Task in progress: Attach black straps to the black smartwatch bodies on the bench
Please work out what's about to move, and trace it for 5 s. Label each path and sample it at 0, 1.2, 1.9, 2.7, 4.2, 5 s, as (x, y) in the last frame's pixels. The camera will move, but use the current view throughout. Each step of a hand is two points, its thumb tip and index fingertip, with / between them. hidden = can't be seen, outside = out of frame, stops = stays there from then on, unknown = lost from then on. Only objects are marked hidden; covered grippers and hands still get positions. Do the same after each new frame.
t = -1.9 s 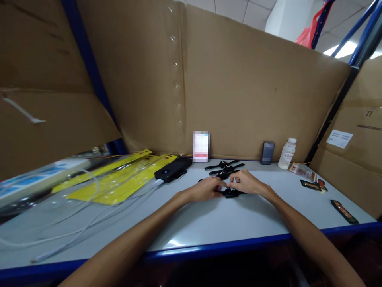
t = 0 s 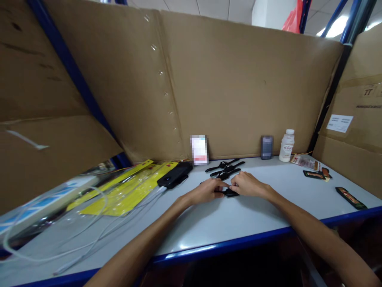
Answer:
left hand: (221, 196)/(231, 189) (222, 195)/(230, 188) (222, 195)/(230, 190) (223, 195)/(229, 191) (221, 180)/(225, 177) (223, 194)/(225, 192)
right hand: (233, 186)/(236, 191) (234, 181)/(238, 186) (235, 188)/(227, 185) (228, 178)/(231, 185) (237, 182)/(231, 181) (237, 181)/(237, 185)

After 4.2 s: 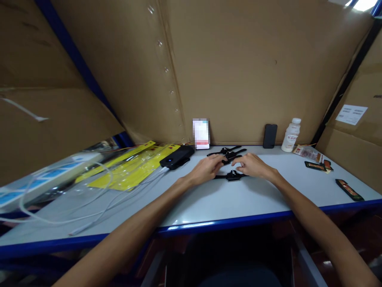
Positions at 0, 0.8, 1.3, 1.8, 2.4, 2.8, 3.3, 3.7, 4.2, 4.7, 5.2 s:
left hand: (222, 165)/(226, 163) (223, 178)/(225, 176) (223, 178)/(229, 172) (222, 177)/(230, 173) (223, 177)/(227, 177) stops
right hand: (238, 168)/(232, 167) (238, 167)/(238, 171) (242, 170)/(239, 173) (235, 172)/(232, 169) (235, 172)/(236, 173) (236, 167)/(235, 169) (233, 173)/(235, 174) (235, 173)/(233, 171) (233, 172)/(233, 172) (234, 173)/(232, 171) (232, 172)/(233, 169)

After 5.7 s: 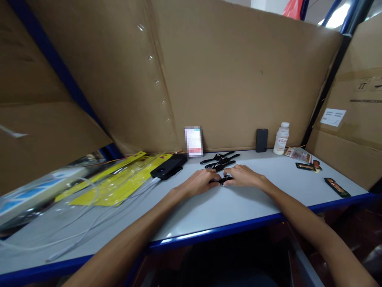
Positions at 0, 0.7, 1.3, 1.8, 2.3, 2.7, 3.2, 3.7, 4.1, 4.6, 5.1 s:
black smartwatch with strap: (225, 179) (259, 168) (258, 161) stops
black smartwatch with strap: (219, 167) (219, 167) (218, 167) (228, 179) (226, 180) stops
left hand: (218, 182)/(221, 182) (209, 166)/(208, 166) (207, 173)/(214, 171) (220, 183)/(223, 176) (221, 184)/(225, 179) (221, 184)/(225, 179) (221, 184)/(225, 180) stops
right hand: (226, 183)/(226, 177) (254, 170)/(256, 164) (255, 155)/(254, 156) (228, 171)/(234, 174) (227, 175)/(232, 175) (227, 175)/(231, 175) (228, 175)/(232, 175) (228, 175)/(232, 175) (229, 175)/(229, 174) stops

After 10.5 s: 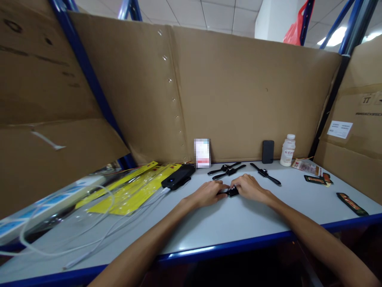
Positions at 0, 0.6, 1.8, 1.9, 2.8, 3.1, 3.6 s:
right hand: (238, 186)/(231, 187) (238, 185)/(231, 182) (210, 145)/(207, 138) (210, 146)/(207, 138) stops

